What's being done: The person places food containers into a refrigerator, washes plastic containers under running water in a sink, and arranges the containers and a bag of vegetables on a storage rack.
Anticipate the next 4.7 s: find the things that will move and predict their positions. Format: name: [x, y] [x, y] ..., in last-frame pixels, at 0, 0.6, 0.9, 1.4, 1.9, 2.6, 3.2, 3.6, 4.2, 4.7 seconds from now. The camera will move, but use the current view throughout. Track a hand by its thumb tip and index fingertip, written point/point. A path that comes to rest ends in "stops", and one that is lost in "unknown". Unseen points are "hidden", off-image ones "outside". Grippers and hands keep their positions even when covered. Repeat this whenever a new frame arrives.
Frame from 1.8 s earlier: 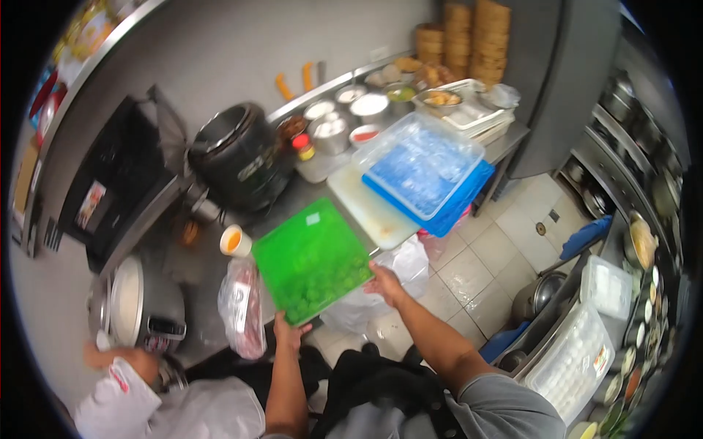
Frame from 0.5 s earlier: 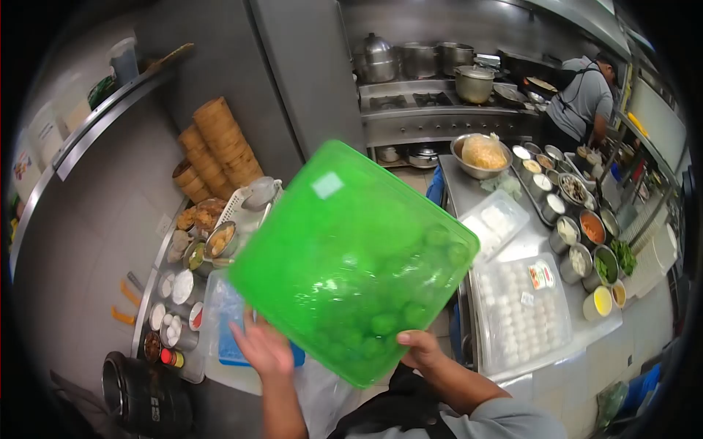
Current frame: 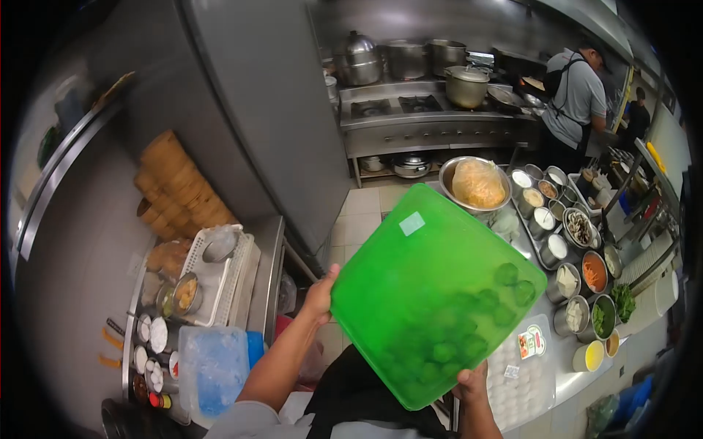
green-lidded food container: [436, 294] [397, 171] [398, 136] [411, 105] [432, 89] [376, 70] [357, 69] [331, 64] [237, 53] [185, 83]
gray refrigerator door: [269, 110] [269, 110] [269, 110] [269, 110] [269, 110] [217, 115] [248, 136] [270, 130] stops
left hand: [331, 262]/[350, 275] [377, 126]/[389, 148] [383, 106]/[391, 125] [392, 98]/[394, 111] [405, 87]/[412, 101] [349, 145]/[343, 147] [369, 119]/[364, 129] [353, 64]/[338, 75] [234, 48]/[222, 60] [325, 64]/[321, 63]
right hand: [455, 371]/[460, 329] [412, 184]/[421, 180] [391, 151]/[418, 147] [411, 106]/[422, 110] [434, 96]/[442, 101] [408, 67]/[403, 70] [380, 59]/[371, 64] [352, 59]/[339, 65] [258, 42]/[244, 46] [202, 66]/[201, 64]

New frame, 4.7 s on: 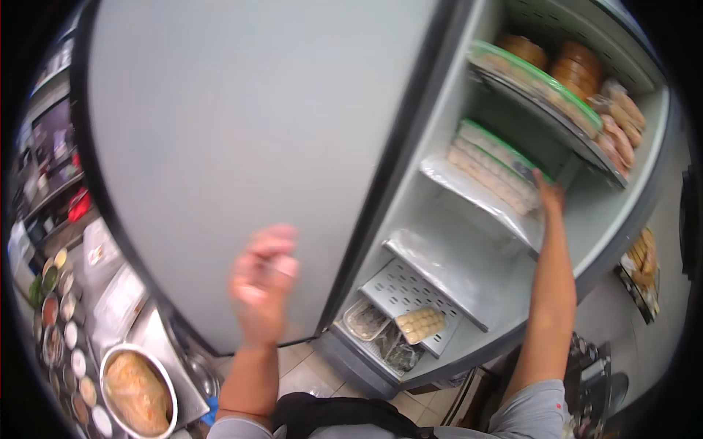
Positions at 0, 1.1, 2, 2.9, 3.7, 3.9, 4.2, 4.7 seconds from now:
large clear container of white dumplings: [101, 250] [101, 250] [101, 250] [101, 250] [111, 219] [113, 212] [119, 196] [131, 157]
gray refrigerator door: [247, 159] [368, 406] [459, 244] stops
left hand: [289, 261]/[286, 243] outside [131, 246]/[132, 247] [86, 262]/[85, 272] [94, 258]/[93, 268] [95, 250]/[100, 258] [100, 240]/[102, 244] unknown
right hand: [534, 168]/[557, 180] outside/[356, 428] [338, 389]/[347, 381] [138, 227]/[146, 226] [133, 218]/[132, 226] [136, 212]/[132, 222] [144, 200]/[139, 209] [180, 186]/[173, 187]

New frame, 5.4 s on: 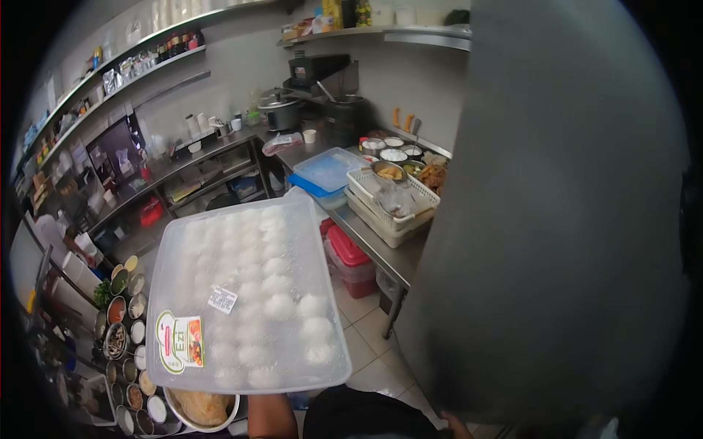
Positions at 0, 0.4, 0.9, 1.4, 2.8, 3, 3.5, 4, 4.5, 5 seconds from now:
large clear container of white dumplings: hidden hidden hidden hidden [628, 171] [610, 148] [592, 111] [592, 107] [599, 109] [599, 109]
gray refrigerator door: [549, 241] [561, 240] [406, 245] [444, 41] [444, 41] [444, 41] [444, 41] [444, 41] [267, 245] [147, 327]
right hand: [443, 406]/[446, 411] [482, 421]/[498, 408] outside/[360, 435] unknown

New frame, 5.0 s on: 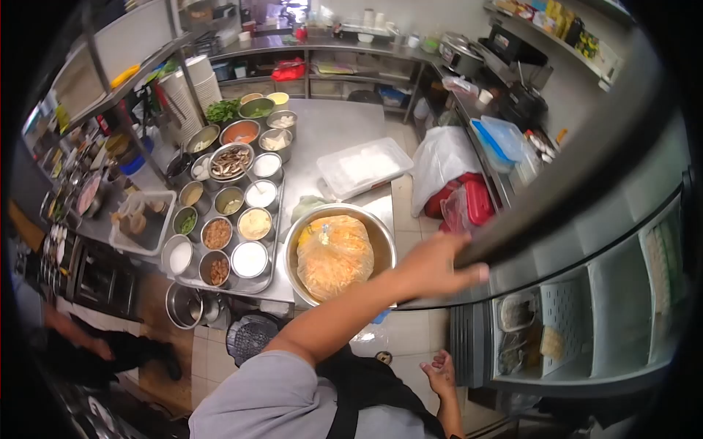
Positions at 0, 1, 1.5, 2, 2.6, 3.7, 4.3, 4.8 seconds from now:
clear rectangular container with orange label: [364, 168] [356, 170] [394, 167] [448, 206] [384, 346] [667, 286] stops
gray refrigerator door: [571, 198] [585, 322] [576, 317] [569, 330] [589, 236] [597, 119] stops
left hand: [481, 265]/[470, 246] [321, 175]/[314, 184] [363, 153]/[362, 157] [372, 204]/[383, 197] [275, 345]/[296, 330] [661, 235]/[660, 235] [665, 229]/[652, 235] [518, 43]/[500, 34]
right hand: [423, 362]/[436, 353] [509, 403]/[520, 402] [512, 401]/[519, 403] [479, 400]/[492, 400] [444, 353]/[432, 338] unknown

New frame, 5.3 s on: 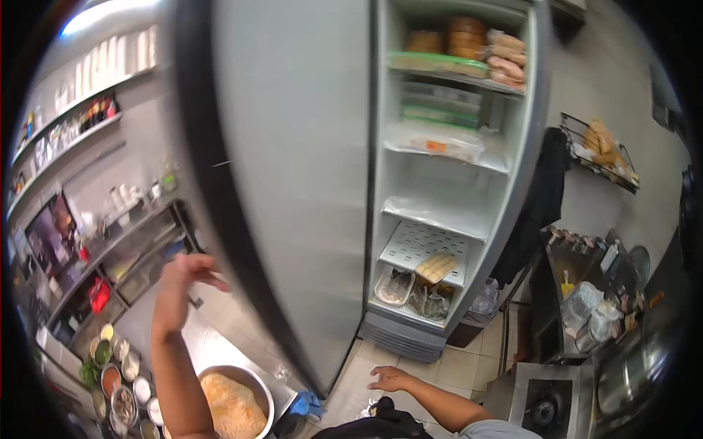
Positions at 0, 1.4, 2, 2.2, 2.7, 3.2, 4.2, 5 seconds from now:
gray refrigerator door: [286, 181] [438, 195] stops
clear square container with blue lid: [257, 207] [257, 207] [244, 214] [224, 232] [231, 292] [248, 305] [203, 313] [189, 335]
clear plastic sheet: hidden [263, 195] [244, 200] [229, 227] [278, 267] hidden hidden hidden
clear rectangular container of pale meat: [271, 218] [271, 218] [271, 218] [271, 218] [271, 218] [271, 218] [270, 216] [253, 217]

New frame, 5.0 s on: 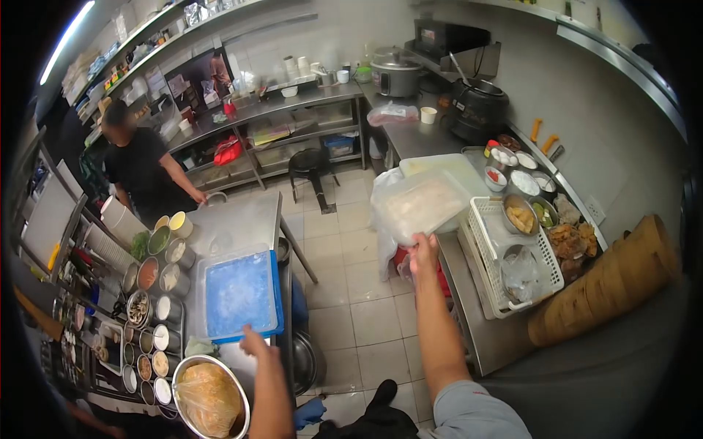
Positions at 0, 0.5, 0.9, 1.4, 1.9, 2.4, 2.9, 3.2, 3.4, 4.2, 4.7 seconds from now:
clear rectangular container of pale meat: [422, 205] [370, 352] outside outside hidden hidden hidden hidden hidden hidden hidden
left hand: [251, 317]/[250, 320] [327, 357]/[348, 337] outside outside unknown
right hand: [417, 233]/[421, 227] [393, 415]/[395, 400] outside unknown

